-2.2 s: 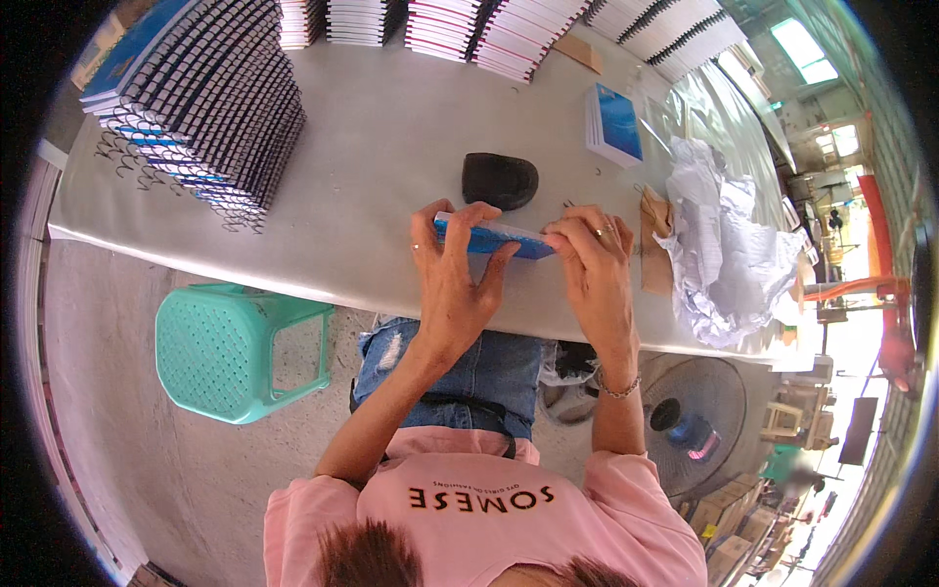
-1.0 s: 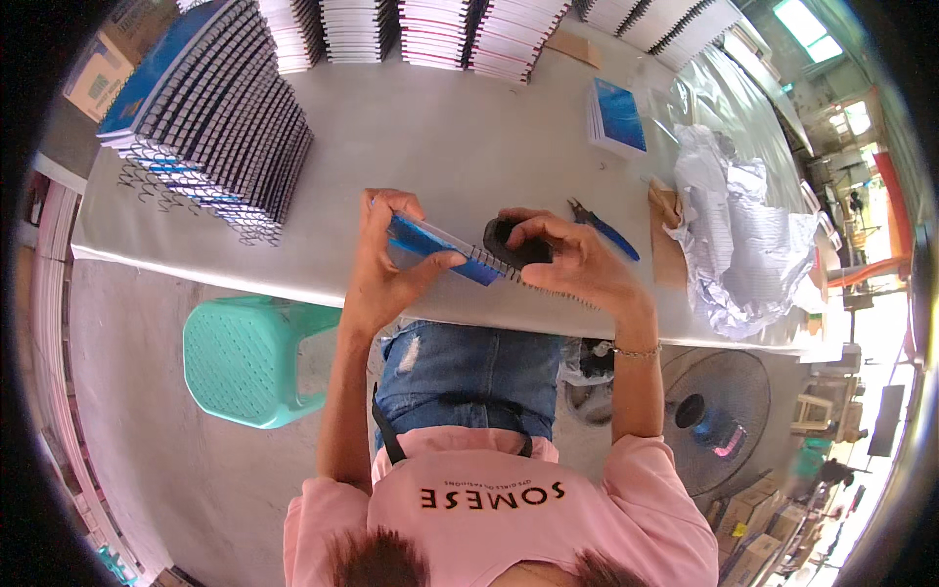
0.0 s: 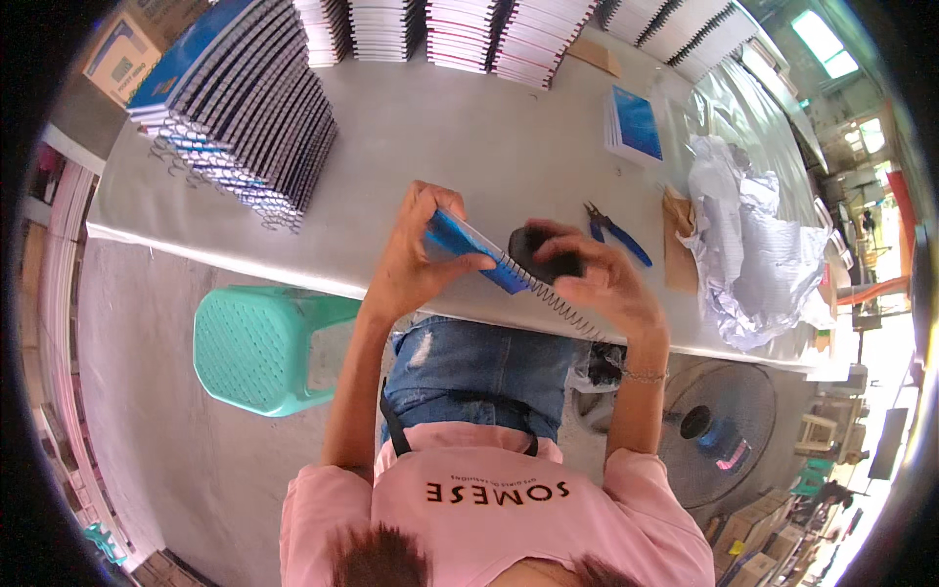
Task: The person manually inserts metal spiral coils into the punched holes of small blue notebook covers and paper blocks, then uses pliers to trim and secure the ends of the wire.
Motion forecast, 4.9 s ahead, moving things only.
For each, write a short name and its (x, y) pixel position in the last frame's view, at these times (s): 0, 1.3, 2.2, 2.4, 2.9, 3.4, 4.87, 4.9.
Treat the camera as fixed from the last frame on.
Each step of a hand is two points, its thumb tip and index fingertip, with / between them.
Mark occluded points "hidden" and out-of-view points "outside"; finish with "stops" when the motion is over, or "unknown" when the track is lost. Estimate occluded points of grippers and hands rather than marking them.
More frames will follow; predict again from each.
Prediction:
small blue notebook: (478, 251) (464, 228) (462, 229) (464, 224) (472, 195) (462, 198) (478, 212) (479, 213)
black spiral coil: (555, 301) (559, 216) (559, 216) (562, 211) (554, 192) (569, 211) (532, 238) (554, 235)
black rubber pad: (543, 254) (670, 221) (670, 221) (670, 221) (670, 221) (670, 221) (550, 208) (550, 205)
blue-handled pliers: (609, 232) (541, 291) (516, 277) (519, 269) (519, 239) (574, 285) stops
left hand: (487, 261)/(460, 216) (478, 229)/(454, 209) (479, 233)/(452, 207) (480, 225)/(456, 198) (480, 198)/(465, 173) (464, 198)/(445, 175) (487, 224)/(456, 160) (487, 224)/(456, 160)
right hand: (552, 291)/(538, 263) (583, 261)/(505, 257) (546, 243)/(481, 250) (544, 229)/(490, 257) (531, 200)/(504, 214) (624, 246)/(641, 220) (564, 238)/(539, 215) (566, 234)/(542, 211)

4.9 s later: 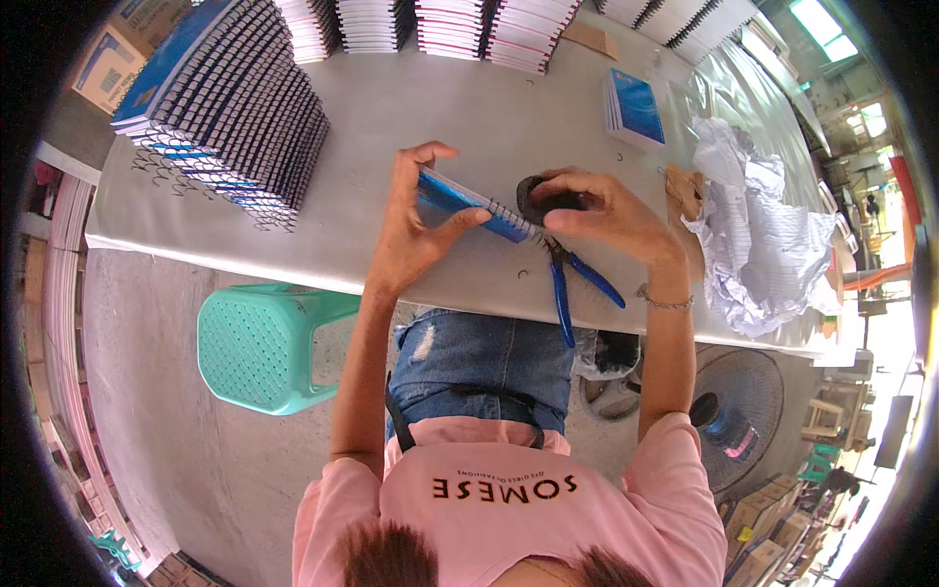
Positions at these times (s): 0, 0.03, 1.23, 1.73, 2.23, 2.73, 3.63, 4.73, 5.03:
small blue notebook: (474, 205) (475, 206) (477, 206) (478, 200) (502, 211) (508, 202) (504, 204) (290, 25) hidden
black spiral coil: (531, 230) (554, 226) (530, 219) (506, 206) (524, 200) (518, 186) (513, 177) outside hidden
black rubber pad: (547, 200) (547, 197) (522, 169) (509, 169) (513, 173) (540, 141) (552, 135) stops
blue-handled pliers: (574, 280) (574, 280) (574, 280) (574, 280) (574, 280) (574, 280) (507, 263) (605, 224) (615, 221)
left hand: (484, 217)/(450, 153) (484, 217)/(450, 153) (478, 209)/(448, 138) (479, 206)/(452, 138) (470, 198)/(467, 177) (468, 192)/(459, 172) (473, 197)/(464, 183) (249, 50)/(240, 30) unknown
right hand: (563, 230)/(537, 206) (565, 227)/(540, 203) (514, 196)/(520, 182) (503, 183)/(502, 174) (508, 171)/(509, 167) (530, 144)/(529, 133) (498, 299)/(519, 235) (603, 228)/(608, 203) (617, 222)/(620, 200)

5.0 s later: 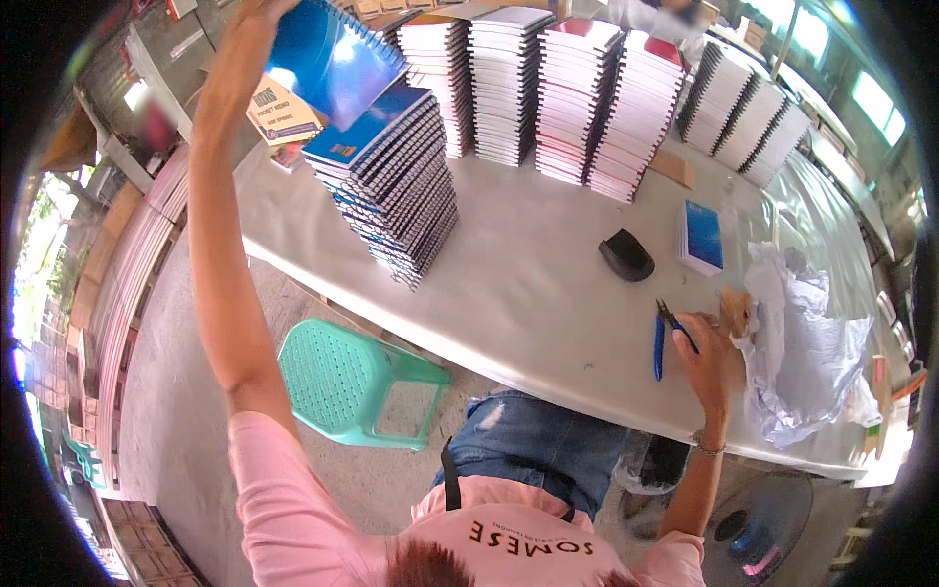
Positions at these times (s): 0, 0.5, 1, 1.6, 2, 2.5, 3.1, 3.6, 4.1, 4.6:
small blue notebook: (332, 62) (373, 128) (389, 115) stops
black spiral coil: (364, 29) (398, 129) (406, 124) stops
small blue notebook: (703, 235) (703, 235) (703, 235) (708, 237) (729, 235) (714, 291) (611, 320) (597, 320) (569, 313) (560, 316)
left hand: outside (436, 85)/(449, 107) (441, 69)/(455, 52) (662, 271)/(684, 260) (690, 257)/(712, 249) (646, 252)/(671, 247) (578, 311)/(590, 298) (594, 329)/(575, 287) (578, 316)/(560, 287) (577, 320)/(561, 293)
right hand: (676, 337)/(681, 318) (688, 313)/(693, 301) (718, 226)/(730, 226) (704, 239)/(716, 249) (722, 244)/(736, 244) (692, 283)/(696, 264) (750, 353)/(754, 356) (761, 345)/(765, 347) (753, 342)/(754, 340) (813, 340)/(821, 333)

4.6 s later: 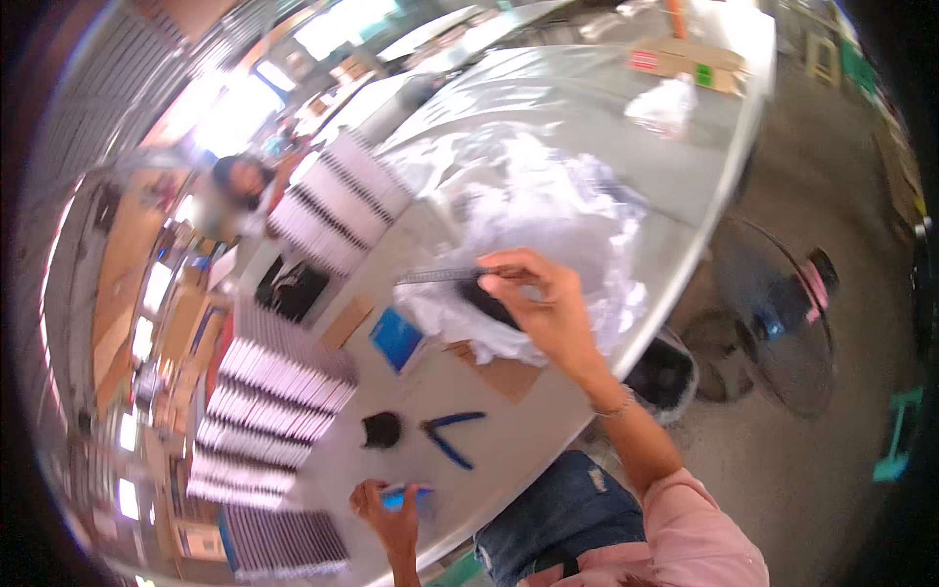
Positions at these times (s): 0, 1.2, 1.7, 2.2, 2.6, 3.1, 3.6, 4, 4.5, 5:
black rubber pad: (381, 430) (381, 430) (381, 430) (381, 430) (381, 430) (387, 418) (397, 479) (412, 445) (409, 455) (414, 454)
small blue notebook: (401, 499) (399, 480) (397, 481) (395, 482) (391, 478) (380, 495) (389, 495) stops
black spiral coil: (458, 274) (433, 442) (442, 442) (426, 444) (422, 449) (427, 480) (440, 484) (442, 475) stops
left hand: (413, 486)/(386, 489) (429, 463)/(405, 468) (428, 462)/(402, 462) (418, 465)/(393, 460) (413, 468)/(377, 469) (409, 491)/(366, 488) (416, 489)/(363, 484) (414, 488)/(357, 481) stops
right hand: (489, 282)/(486, 262) (426, 459)/(419, 446) (440, 455)/(431, 448) (432, 451)/(420, 443) (426, 456)/(418, 444) (398, 430)/(389, 403) (405, 477)/(418, 471) (435, 461)/(420, 434) (421, 463)/(428, 447) (445, 472)/(423, 440)

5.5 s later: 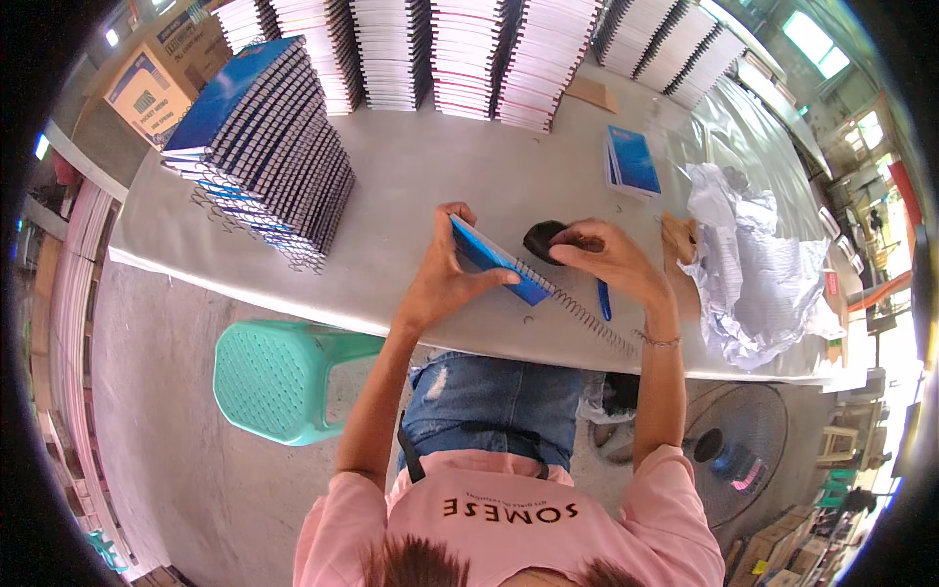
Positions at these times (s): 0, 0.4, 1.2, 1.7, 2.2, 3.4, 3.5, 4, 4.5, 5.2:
black rubber pad: (552, 242) (538, 242) (532, 244) (530, 236) (535, 224) (527, 211) (529, 205) (518, 240) (545, 202) (538, 199)
small blue notebook: (499, 261) (506, 264) (506, 267) (508, 269) (512, 273) (515, 273) (519, 272) (520, 282) (527, 272) (516, 257)
black spiral coil: (575, 307) (572, 308) (565, 296) (555, 292) (560, 288) (552, 275) (555, 267) (549, 287) (541, 259) (530, 233)
left hand: (516, 281)/(471, 217) (515, 279)/(477, 221) (502, 271)/(476, 230) (495, 263)/(483, 226) (484, 257)/(483, 217) (481, 252)/(486, 225) (481, 251)/(480, 234) (487, 259)/(478, 238) (488, 255)/(477, 232) (483, 246)/(482, 238)
right hand: (556, 255)/(554, 248) (540, 279)/(543, 240) (535, 268)/(540, 247) (525, 264)/(538, 236) (562, 250)/(544, 225) (541, 226)/(545, 204) (562, 211)/(546, 207) (532, 252)/(532, 250) (546, 236)/(548, 203) (606, 273)/(629, 246)

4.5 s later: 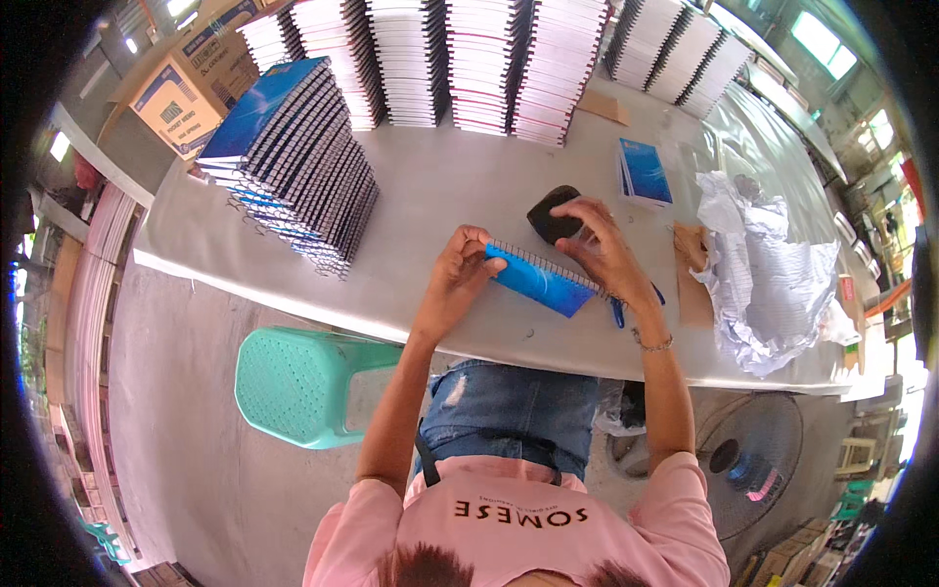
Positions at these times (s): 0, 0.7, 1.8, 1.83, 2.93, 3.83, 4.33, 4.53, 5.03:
blue-handled pliers: (628, 299) (628, 299) (514, 314) (510, 313) (627, 273) (642, 282) stops
small blue notebook: (538, 280) (527, 266) (536, 267) (532, 264) (261, 107) (268, 91) (252, 97) stops
black spiral coil: (552, 267) (541, 243) (541, 246) (535, 243) (283, 109) (286, 100) stops
small blue notebook: (644, 170) (644, 170) (644, 170) (644, 170) (644, 170) (644, 170) (637, 169) (649, 169) (671, 173)
left hand: (502, 265)/(491, 243) (497, 256)/(496, 249) (491, 279)/(494, 263) (491, 282)/(495, 267) (212, 115)/(209, 122) (257, 138)/(243, 124) (498, 163)/(507, 151) (591, 192)/(598, 182) (639, 186)/(664, 159)
right hand: (557, 246)/(559, 215) (617, 281)/(638, 255) (501, 337)/(515, 290) (504, 339)/(514, 295) (621, 277)/(627, 259) (647, 181)/(660, 174) (641, 188)/(653, 186) (651, 187)/(664, 183) (659, 186)/(669, 177)

